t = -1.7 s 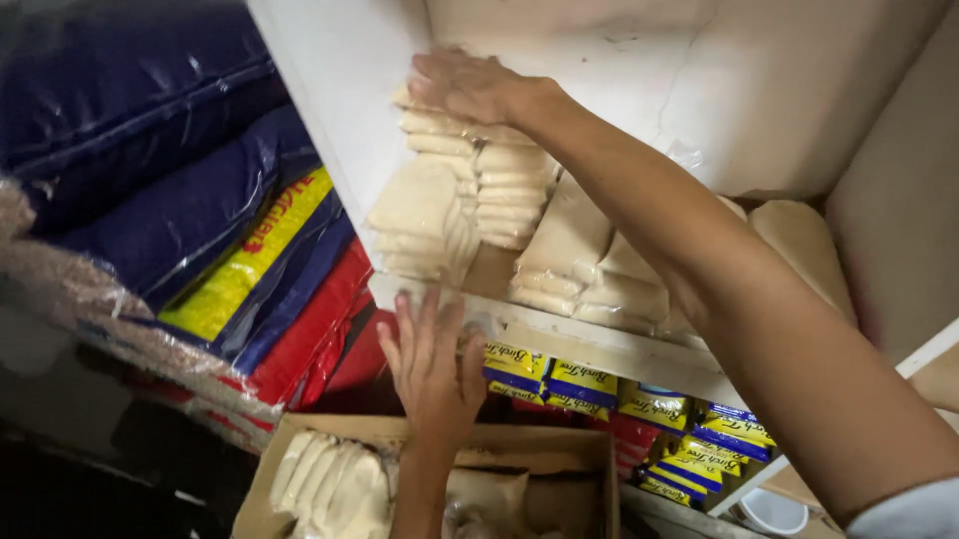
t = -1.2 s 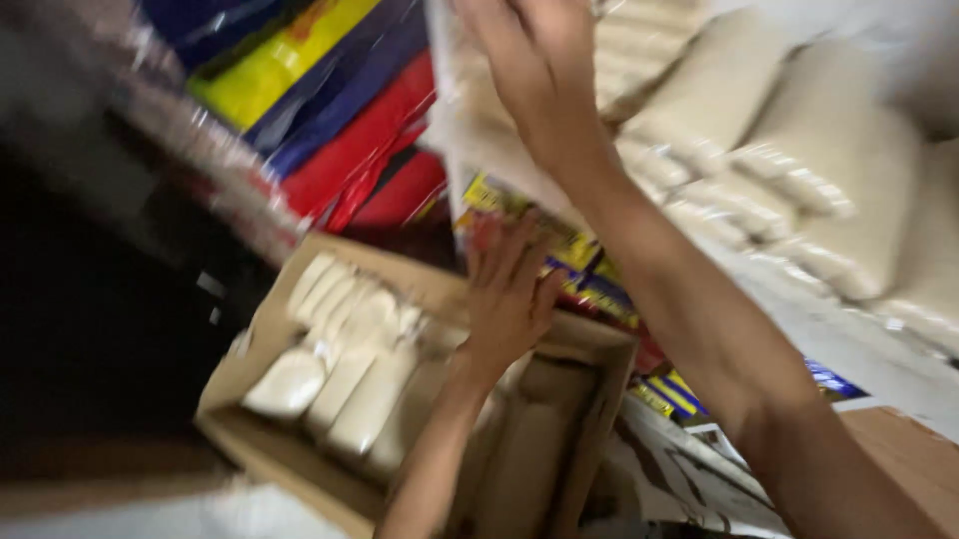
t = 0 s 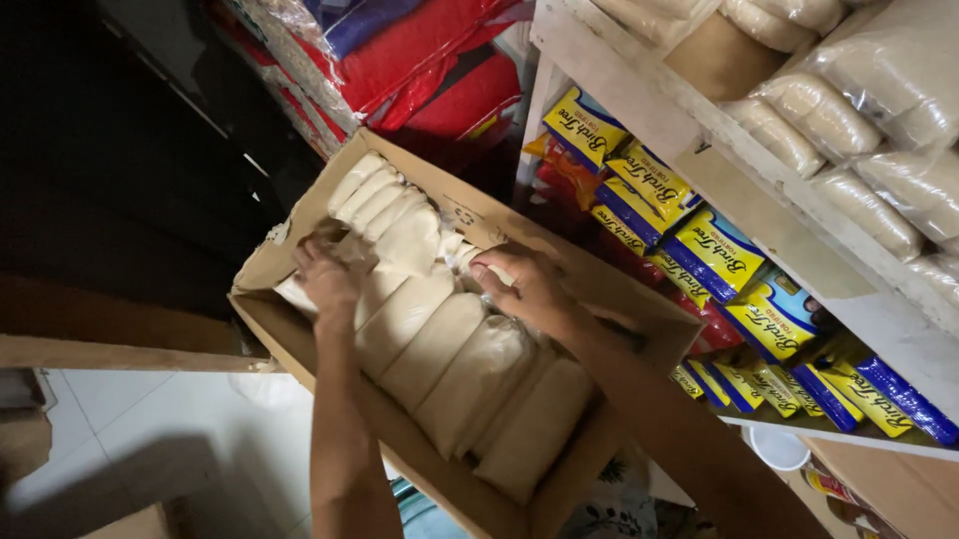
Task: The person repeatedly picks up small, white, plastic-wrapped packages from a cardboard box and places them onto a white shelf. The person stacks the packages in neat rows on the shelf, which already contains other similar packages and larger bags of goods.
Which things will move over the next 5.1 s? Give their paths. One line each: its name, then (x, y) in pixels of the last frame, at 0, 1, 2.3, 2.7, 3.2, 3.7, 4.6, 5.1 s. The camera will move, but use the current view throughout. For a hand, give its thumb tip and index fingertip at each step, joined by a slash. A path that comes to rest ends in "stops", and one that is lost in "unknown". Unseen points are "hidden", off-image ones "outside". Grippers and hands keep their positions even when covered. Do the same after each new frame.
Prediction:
small white plastic-wrapped packet: (318, 279) (351, 279) (450, 282) (464, 276) (487, 256) (508, 249) (601, 124) outside
left hand: (362, 249)/(319, 232) (371, 282)/(357, 270) (424, 267)/(425, 252) (428, 256)/(441, 239) (471, 244)/(472, 226) (492, 231)/(489, 217) (551, 150)/(546, 104) outside
right hand: (475, 271)/(476, 261) (465, 285)/(459, 274) (456, 283)/(454, 247) (466, 264)/(471, 232) (499, 241)/(488, 227) (512, 231)/(503, 221) (603, 94)/(599, 64) outside

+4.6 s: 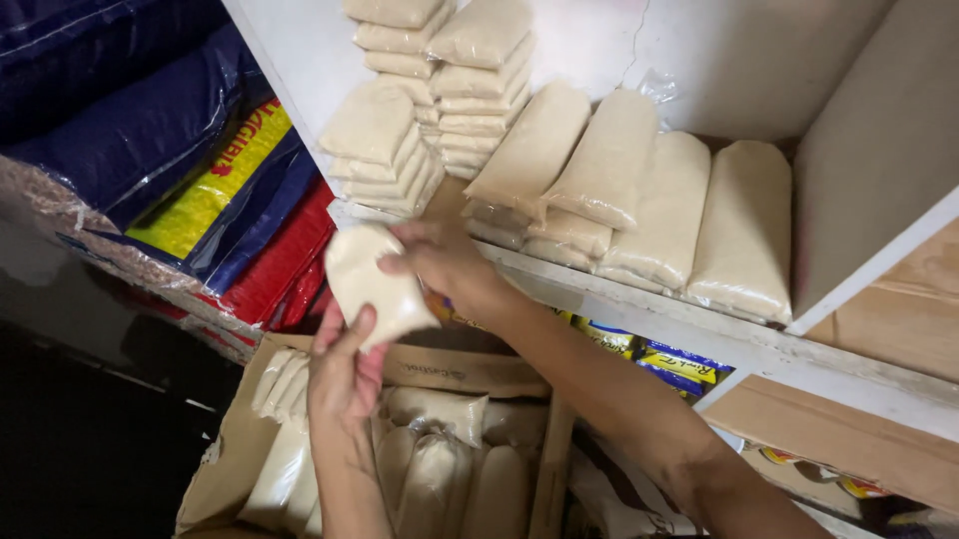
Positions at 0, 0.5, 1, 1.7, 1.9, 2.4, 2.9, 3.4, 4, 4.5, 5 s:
small white plastic-wrapped packet: (376, 284) (383, 47) outside outside outside outside outside outside stops
left hand: (366, 310)/(358, 279) (349, 195)/(340, 140) (425, 99)/(420, 67) (462, 50)/(447, 20) (467, 49)/(433, 20) (480, 50)/(445, 4) (478, 74)/(447, 33) (578, 240)/(563, 159) (560, 214)/(547, 157) (571, 223)/(565, 167) (553, 206)/(547, 170)
right hand: (378, 263)/(376, 243) (398, 7)/outside outside outside outside outside outside (560, 40)/(581, 41) (597, 91)/(611, 95) (597, 72)/(609, 88) (578, 85)/(598, 101)

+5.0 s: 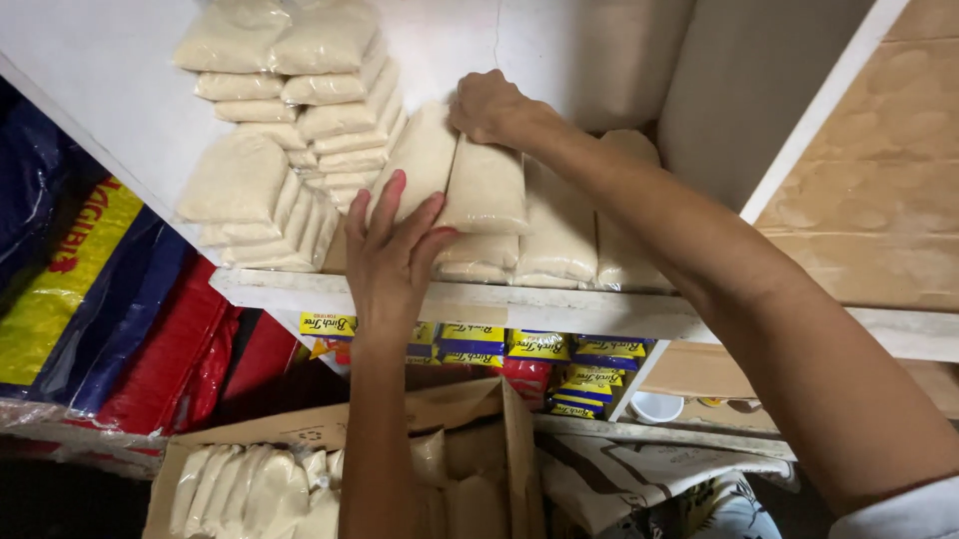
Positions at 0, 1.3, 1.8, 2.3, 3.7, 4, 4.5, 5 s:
small white plastic-wrapped packet: (277, 491) (277, 491) (277, 491) (277, 491) (276, 487) (264, 493) (295, 477) (337, 479)
long white plastic-wrapped bag: (487, 180) (487, 171) (481, 187) (410, 206) stops
left hand: (451, 234)/(436, 201) (498, 236)/(472, 186) (441, 258)/(408, 210) (454, 252)/(398, 209) (246, 509)/(240, 514) (240, 509)/(233, 507) (277, 506)/(279, 501) (346, 491)/(352, 469)
right hand: (455, 111)/(479, 122) (435, 92)/(461, 133) (401, 161)/(453, 165) (402, 176)/(446, 179) (361, 513)/(348, 491) (357, 503)/(346, 481) (333, 470)/(317, 421) (337, 458)/(319, 438)

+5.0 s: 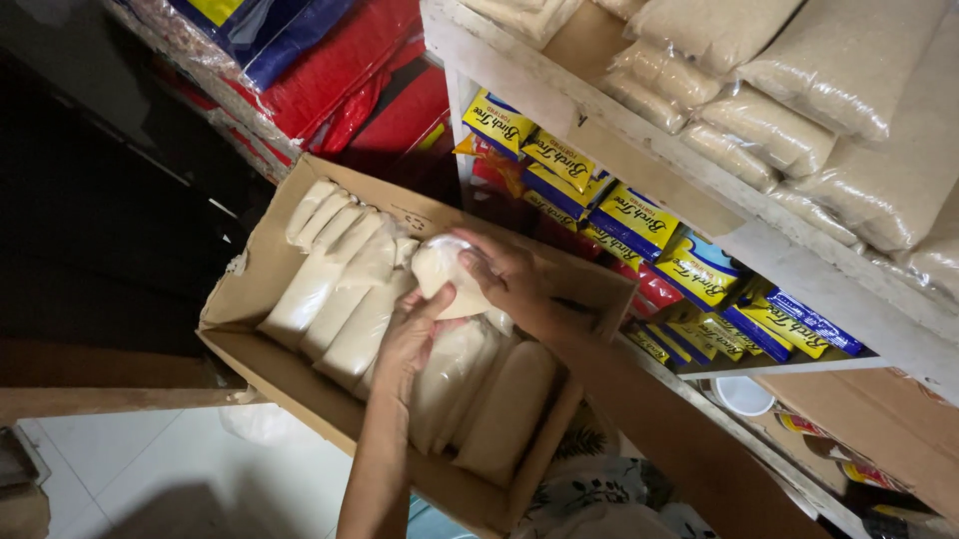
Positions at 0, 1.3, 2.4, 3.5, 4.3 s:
small white plastic-wrapped packet: (451, 275) (471, 245) (466, 273) (487, 270) outside
left hand: (450, 289)/(457, 275) (454, 290)/(429, 253) (457, 297)/(426, 251) (474, 294)/(465, 271) (635, 96)/(631, 45)
right hand: (463, 258)/(456, 230) (462, 263)/(464, 230) (478, 246)/(470, 230) (479, 269)/(476, 229) outside

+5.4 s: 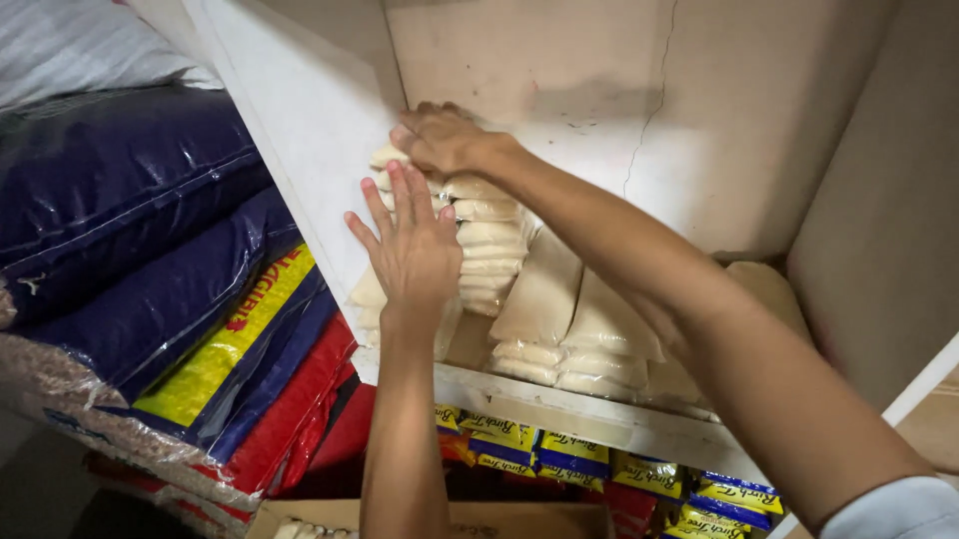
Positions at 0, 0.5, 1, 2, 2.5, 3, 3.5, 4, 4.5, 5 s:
small white plastic-wrapped packet: hidden hidden hidden outside outside outside (397, 538) outside outside outside
left hand: (450, 212)/(410, 168) (446, 236)/(413, 199) (383, 337)/(357, 298) outside outside outside outside outside outside outside
right hand: (395, 130)/(404, 123) (399, 140)/(406, 117) (380, 253)/(379, 223) outside/(386, 528) outside outside (394, 534)/(385, 529) outside/(390, 530) (398, 530)/(396, 526) outside/(376, 529)

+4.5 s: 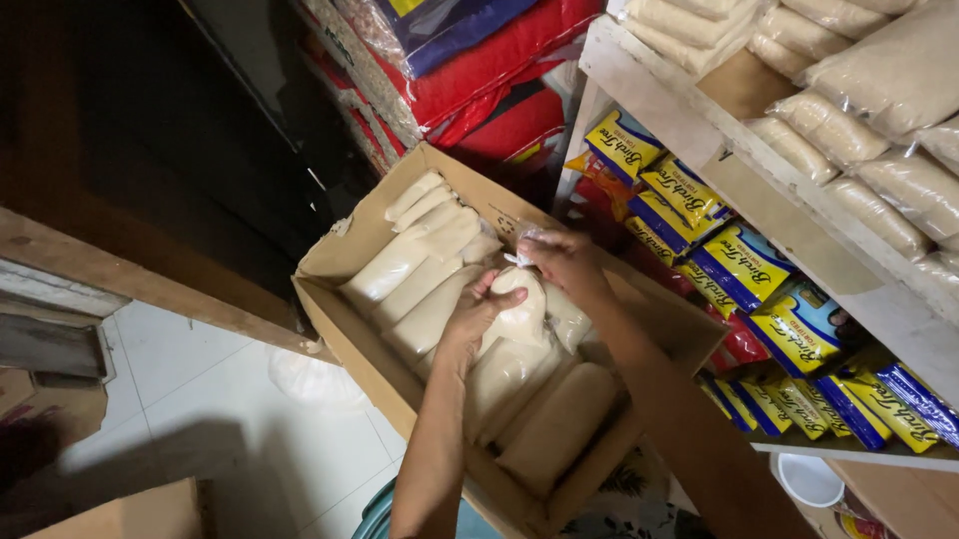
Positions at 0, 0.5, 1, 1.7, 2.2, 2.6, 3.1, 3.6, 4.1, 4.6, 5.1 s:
small white plastic-wrapped packet: (518, 301) (512, 301) (509, 303) (509, 300) (510, 294) (491, 276) (490, 274) (492, 284) (496, 281) (498, 278) (502, 267)
left hand: (524, 293)/(518, 273) (516, 285)/(509, 266) (510, 282)/(504, 263) (505, 285)/(503, 266) (501, 274)/(498, 257) (478, 259)/(463, 246) (474, 258)/(469, 246) (454, 255)/(465, 236) (450, 245)/(470, 230) (447, 244)/(471, 241) (467, 255)/(465, 239)
right hand: (525, 248)/(522, 243) (524, 253)/(518, 234) (509, 275)/(492, 260) (516, 256)/(507, 248) (523, 264)/(511, 254) (506, 264)/(503, 247) (507, 273)/(504, 250) (508, 284)/(501, 260) (516, 272)/(503, 251) (524, 261)/(513, 244) (527, 254)/(517, 235)

